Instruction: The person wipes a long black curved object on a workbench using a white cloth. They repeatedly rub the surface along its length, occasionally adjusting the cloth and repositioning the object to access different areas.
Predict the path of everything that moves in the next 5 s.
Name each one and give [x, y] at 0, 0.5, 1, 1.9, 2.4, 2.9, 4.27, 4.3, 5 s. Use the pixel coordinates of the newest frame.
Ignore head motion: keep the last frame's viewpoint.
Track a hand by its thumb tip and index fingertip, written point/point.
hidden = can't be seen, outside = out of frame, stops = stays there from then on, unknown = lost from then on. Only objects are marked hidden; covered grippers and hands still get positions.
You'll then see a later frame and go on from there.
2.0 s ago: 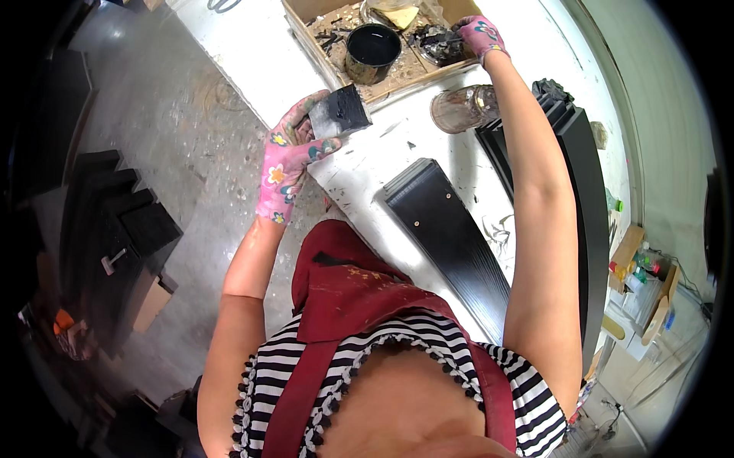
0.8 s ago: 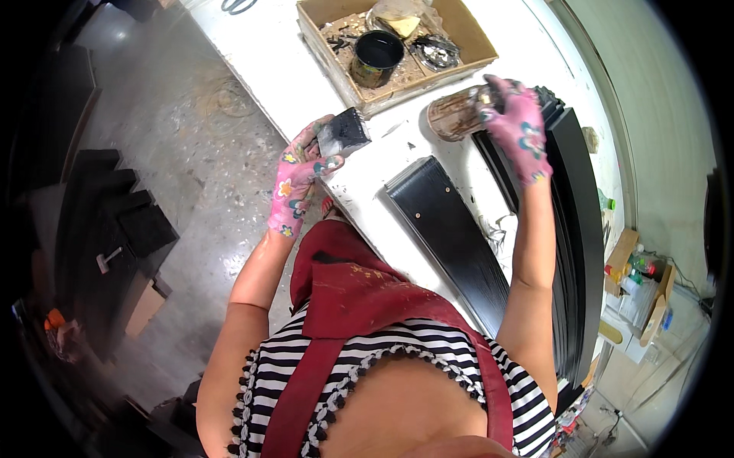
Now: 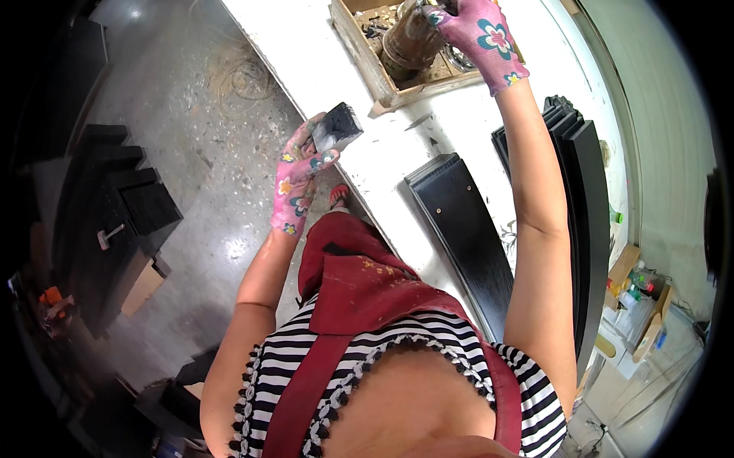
gray sponge block with black coating: [336, 128] [426, 177] [519, 329] [524, 316] [494, 249] [479, 216] [448, 151] [447, 151] [442, 168]
crumpled white cloth: [507, 238] [507, 238] [507, 238] [463, 321] [450, 310] [459, 322] [460, 329] [460, 329] [456, 334]
brown-stained jar: [413, 40] outside stops
left hand: [338, 155]/[325, 116] [411, 209]/[413, 147] [497, 263]/[514, 245] [456, 312]/[479, 306] [439, 307]/[462, 301] [447, 307]/[469, 310] [453, 321]/[474, 321] stops
right hand: [433, 14]/outside [411, 217]/[437, 165] [513, 346]/[525, 319] [522, 322]/[530, 300] [480, 265]/[507, 235] [467, 230]/[492, 200] [440, 167]/[465, 136] [439, 166]/[464, 135] [443, 185]/[451, 148]

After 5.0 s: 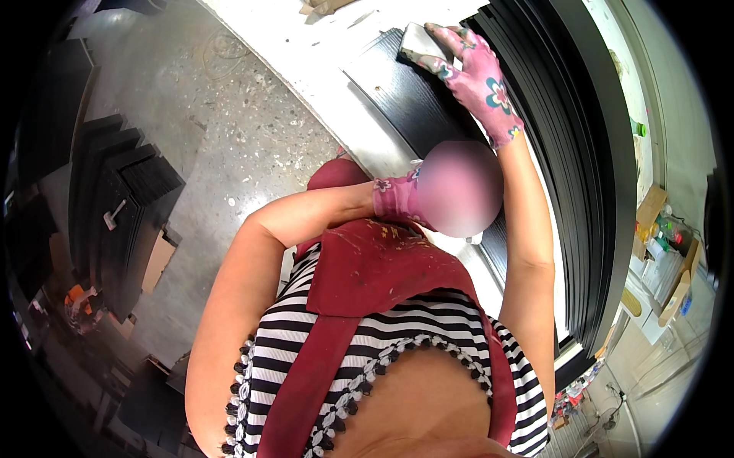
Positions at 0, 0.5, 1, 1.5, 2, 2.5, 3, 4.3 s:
gray sponge block with black coating: [421, 46] [438, 67] [475, 118] [503, 169] [502, 180] [499, 175] [494, 169] [534, 248]
crumpled white cloth: [468, 237] [462, 232] [437, 236] [424, 249] [411, 248] [408, 251] [413, 259] [473, 271]
left hand: [462, 227]/[487, 225] [462, 230]/[484, 225] [433, 230]/[456, 229] [412, 237]/[443, 237] [400, 244]/[434, 249] [400, 245]/[431, 255] [400, 255]/[434, 265] [470, 273]/[495, 269]
right hand: [424, 59]/[428, 28] [442, 82]/[443, 51] [477, 135]/[486, 103] [500, 184]/[515, 157] [500, 195]/[518, 171] [496, 190]/[513, 175] [488, 182]/[510, 169] [526, 254]/[546, 249]

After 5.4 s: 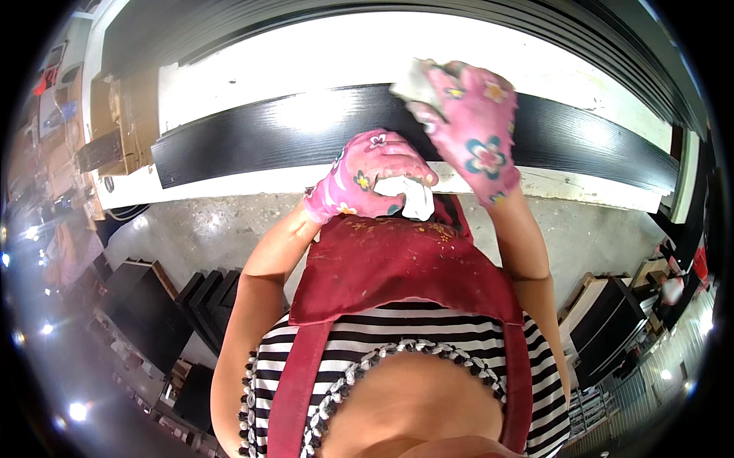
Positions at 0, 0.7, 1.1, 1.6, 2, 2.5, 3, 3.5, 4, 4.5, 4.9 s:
gray sponge block with black coating: [414, 84] [450, 83] [451, 80] [493, 84] [512, 89] [580, 110] [624, 132] [613, 127] [593, 123] [581, 119] [549, 109]
crumpled white cloth: [411, 196] [413, 199] [404, 196] [476, 183] [474, 185] [488, 182] [507, 185] [536, 185] [540, 184] [528, 203] [521, 209]
left hand: [400, 198]/[429, 182] [403, 202]/[432, 187] [399, 200]/[423, 178] [466, 190]/[494, 162] [471, 189]/[491, 164] [485, 182]/[506, 163] [499, 186]/[525, 167] [527, 187]/[550, 165] [537, 191]/[549, 165] [518, 208]/[545, 191] [513, 214]/[539, 199]
right hand: [423, 104]/[435, 75] [449, 98]/[468, 76] [452, 102]/[470, 71] [496, 106]/[510, 83] [512, 112]/[525, 86] [575, 120]/[585, 109] [616, 134]/[629, 130] [610, 138]/[622, 121] [593, 138]/[599, 108] [583, 133]/[580, 99] [557, 135]/[553, 107]

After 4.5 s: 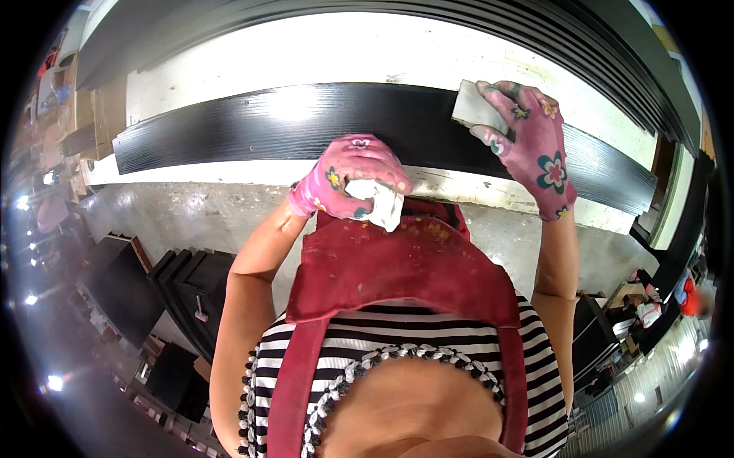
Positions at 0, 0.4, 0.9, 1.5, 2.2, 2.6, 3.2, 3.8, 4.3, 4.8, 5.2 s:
gray sponge block with black coating: [477, 108] [421, 98] [502, 114] [434, 99] [446, 99] [589, 142] [615, 157] [629, 161] [646, 170] [639, 166] [632, 162]
crumpled white cloth: [378, 202] [371, 208] [440, 198] [441, 204] [443, 212] [449, 203] [501, 206] [516, 209] [504, 194] [503, 195] [509, 196]
left hand: [371, 207]/[399, 189] [366, 213]/[396, 198] [429, 203]/[461, 185] [434, 209]/[463, 192] [436, 216]/[467, 197] [444, 208]/[468, 188] [495, 211]/[517, 196] [510, 215]/[529, 198] [495, 189]/[526, 179] [495, 194]/[521, 177] [501, 198]/[527, 178]
right hand: [479, 124]/[477, 84] [432, 126]/[429, 94] [506, 137]/[509, 94] [455, 112]/[437, 82] [472, 130]/[451, 101] [588, 160]/[598, 134] [612, 166]/[624, 149] [625, 165]/[638, 158] [644, 175]/[656, 169] [636, 169]/[649, 167] [627, 162]/[640, 163]

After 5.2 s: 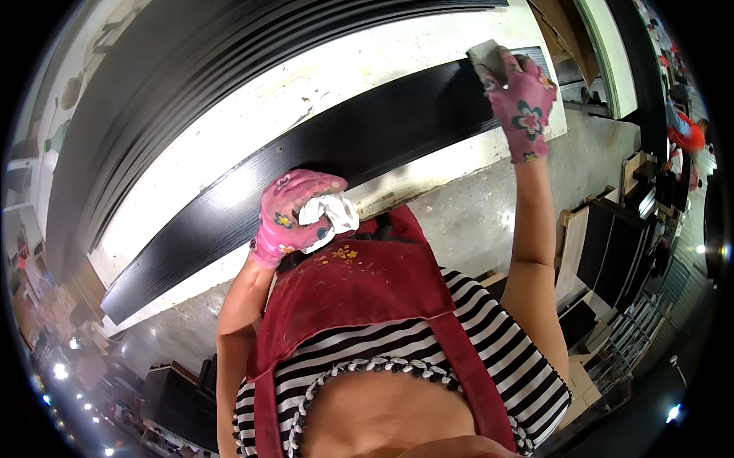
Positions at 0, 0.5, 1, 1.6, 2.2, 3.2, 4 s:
gray sponge block with black coating: [486, 60] [383, 87] [337, 105] [478, 63] [433, 66] [393, 72] [531, 58]
crumpled white cloth: [330, 215] [336, 212] [354, 210] [333, 219] stops
left hand: [328, 220]/[337, 187] [335, 222]/[342, 184] [350, 219]/[362, 189] [333, 226]/[343, 194] stops
right hand: [477, 66]/[499, 52] [381, 107]/[392, 77] [348, 126]/[349, 97] [473, 74]/[491, 52] [436, 79]/[448, 51] [399, 95]/[410, 73] [532, 62]/[544, 46]

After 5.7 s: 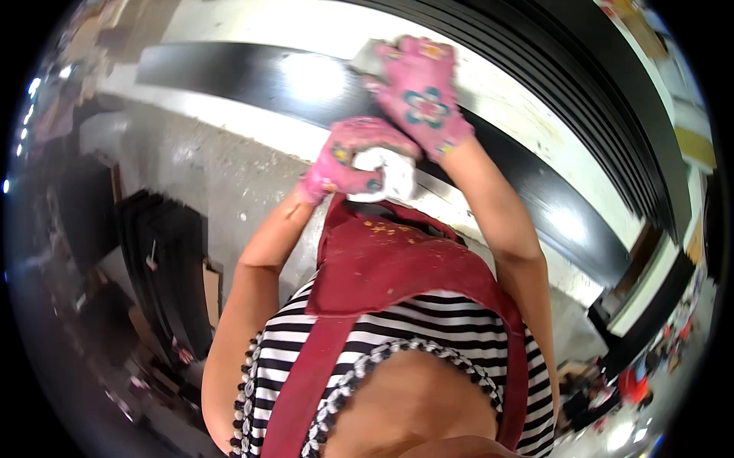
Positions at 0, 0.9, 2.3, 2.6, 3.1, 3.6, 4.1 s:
gray sponge block with black coating: [369, 60] [533, 148] [487, 110] [561, 166] [538, 149] [400, 69] [285, 40]
crumpled white cloth: [387, 174] [369, 156] [373, 156] [364, 157] [367, 154] [375, 159] [291, 120]
left hand: [393, 183]/[416, 156] [371, 153]/[385, 130] [377, 157]/[387, 131] [360, 153]/[371, 129] [364, 150]/[382, 125] [384, 166]/[397, 134] [292, 123]/[312, 94]
right hand: [371, 80]/[383, 54] [524, 162]/[546, 140] [486, 130]/[502, 106] [556, 181]/[575, 158] [532, 163]/[552, 141] [405, 87]/[414, 58] [294, 50]/[295, 25]

